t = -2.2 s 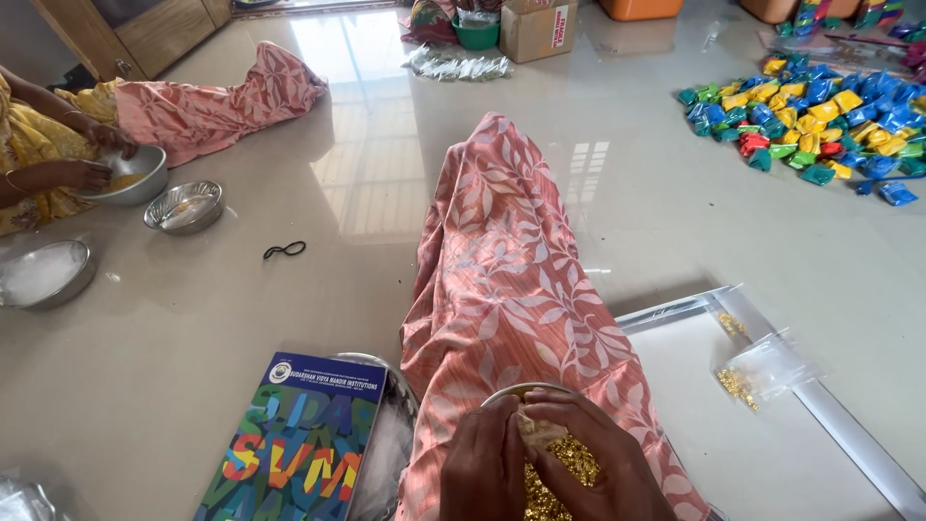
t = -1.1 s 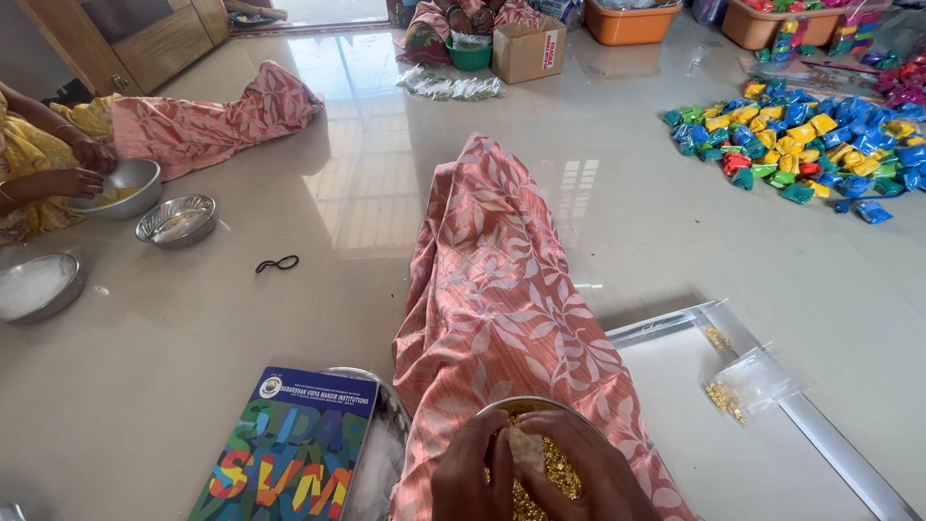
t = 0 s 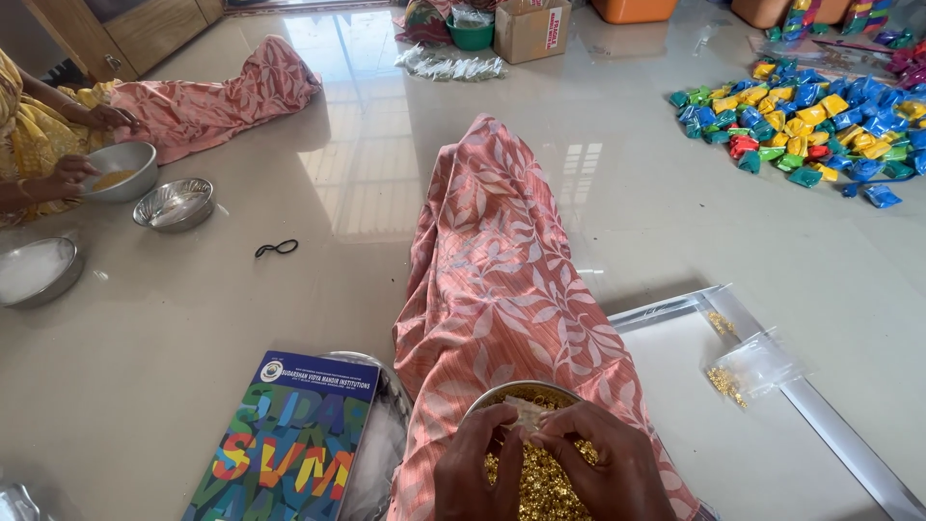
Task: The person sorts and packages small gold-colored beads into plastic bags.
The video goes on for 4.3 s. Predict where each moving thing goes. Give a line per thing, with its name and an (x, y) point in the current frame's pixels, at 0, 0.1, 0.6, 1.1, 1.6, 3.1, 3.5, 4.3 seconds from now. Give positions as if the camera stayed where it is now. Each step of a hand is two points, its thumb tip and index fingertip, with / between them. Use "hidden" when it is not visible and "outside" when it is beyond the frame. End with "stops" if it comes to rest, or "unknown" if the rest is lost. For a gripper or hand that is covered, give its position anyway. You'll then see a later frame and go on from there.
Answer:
small clear plastic bag: (527, 418) (528, 425) (524, 437) (520, 449) (527, 472) (544, 478) stops
left hand: (521, 433)/(508, 412) (519, 436)/(510, 414) (504, 430)/(502, 418) (495, 436)/(495, 423) (506, 451)/(505, 445) (528, 456)/(522, 435) stops
right hand: (545, 443)/(548, 428) (546, 441)/(555, 432) (528, 466)/(517, 429) (537, 468)/(532, 437) (550, 497)/(529, 462) (556, 480)/(541, 424) (559, 481)/(542, 426) (569, 461)/(550, 407)

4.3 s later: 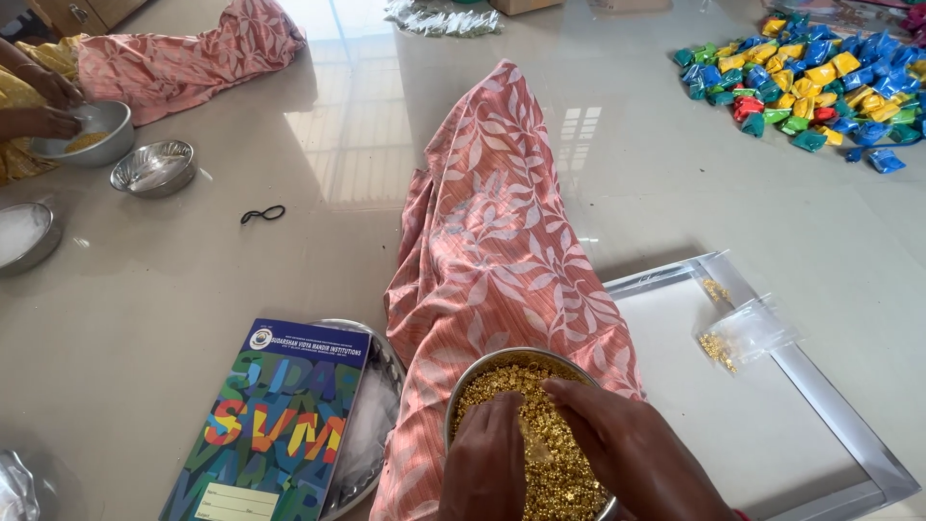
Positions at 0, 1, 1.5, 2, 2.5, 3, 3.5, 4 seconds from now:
left hand: (521, 422)/(518, 399) (510, 418)/(512, 403) (524, 424)/(519, 401) (519, 420)/(516, 398) (503, 417)/(502, 394) (506, 420)/(506, 397) stops
right hand: (564, 424)/(545, 372) (568, 422)/(557, 403) (553, 437)/(539, 388) (555, 420)/(542, 386) (551, 457)/(540, 442) (558, 414)/(542, 405) (565, 404)/(545, 390) (564, 421)/(544, 392)

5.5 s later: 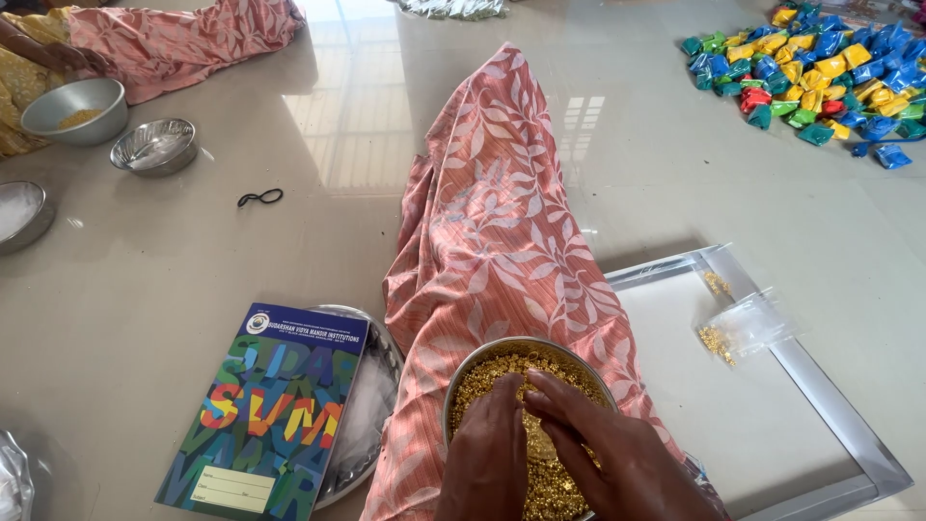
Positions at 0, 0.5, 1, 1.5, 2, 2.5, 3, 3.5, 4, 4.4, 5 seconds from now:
small clear plastic bag: (537, 434) (525, 425) (547, 402) (550, 398) (555, 399) (745, 330) (736, 333) stops
left hand: (518, 410)/(517, 376) (516, 409)/(514, 376) (521, 401)/(518, 371) (531, 408)/(537, 404) (538, 413)/(544, 406) (529, 410)/(533, 395) (531, 407)/(530, 396) (529, 409)/(530, 400) (334, 399)/(329, 391) (354, 474)/(345, 450) (351, 446)/(346, 445)
right hand: (550, 440)/(532, 371) (545, 469)/(523, 427) (584, 430)/(569, 418) (583, 407)/(577, 359) (589, 411)/(578, 402) (728, 351)/(728, 348) (710, 360)/(713, 349) (690, 357)/(700, 336) (584, 385)/(567, 367) (509, 457)/(494, 431) (511, 455)/(495, 431)

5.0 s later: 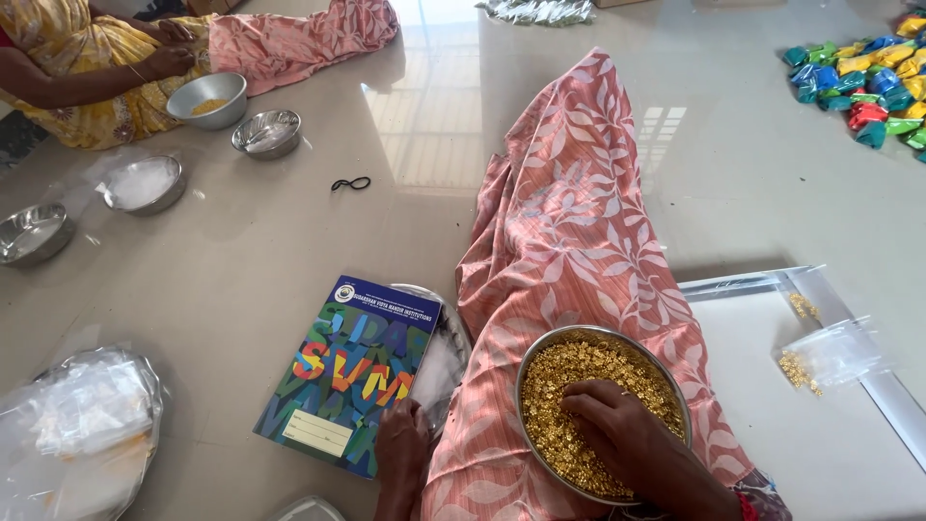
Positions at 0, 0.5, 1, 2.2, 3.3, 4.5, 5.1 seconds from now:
small clear plastic bag: (431, 385) (431, 381) (541, 406) (566, 403) (557, 391) (563, 410) (582, 406)
left hand: (421, 410)/(416, 409) (401, 377)/(412, 381) (489, 397)/(501, 399) (534, 426)/(525, 389) (534, 413)/(536, 382) (542, 395)/(540, 390) (556, 401)/(560, 391)
right hand: (579, 433)/(565, 408) (587, 405)/(576, 387) (572, 411)/(555, 364) (598, 391)/(597, 379) (588, 405)/(581, 385) (598, 432)/(577, 392) (615, 410)/(603, 392)

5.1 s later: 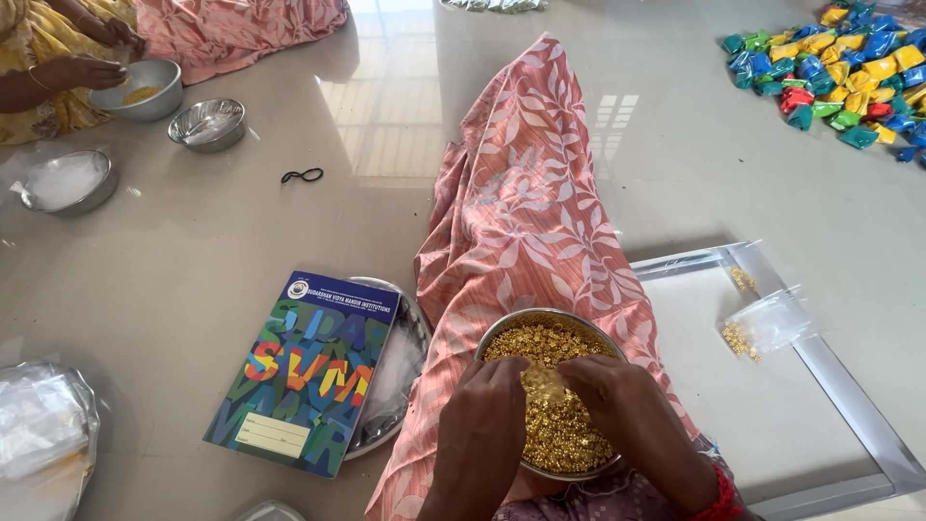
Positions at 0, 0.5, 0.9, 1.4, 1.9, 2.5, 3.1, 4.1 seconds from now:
right hand: (574, 388)/(563, 371) (583, 375)/(579, 354) (571, 395)/(562, 358) (581, 374)/(579, 340) (574, 416)/(553, 396) (583, 382)/(573, 368) (586, 374)/(580, 349) (579, 407)/(565, 379)

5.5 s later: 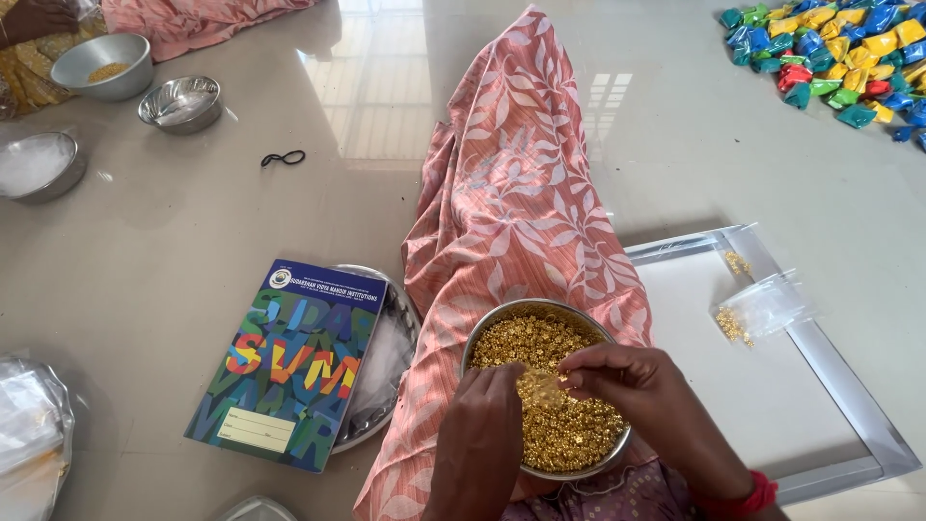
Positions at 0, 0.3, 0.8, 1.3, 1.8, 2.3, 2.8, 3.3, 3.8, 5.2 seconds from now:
small clear plastic bag: (540, 388) (542, 390) (543, 393) (545, 391) (550, 387) (556, 370) (754, 307) (759, 310) (763, 306) (780, 301)
left hand: (511, 395)/(517, 370) (513, 397)/(518, 370) (521, 399)/(524, 372) (525, 396)/(526, 374) (530, 378)/(528, 356) (529, 378)/(537, 370) (527, 376)/(529, 364) (528, 381)/(531, 368) (525, 387)/(528, 371) (538, 390)/(545, 382)
right hand: (581, 377)/(565, 365) (587, 371)/(581, 342) (562, 393)/(547, 357) (567, 396)/(545, 357) (563, 395)/(554, 348) (586, 384)/(575, 349) (749, 316)/(752, 310) (755, 333)/(772, 329) (715, 353)/(722, 328) (704, 304)/(703, 290)

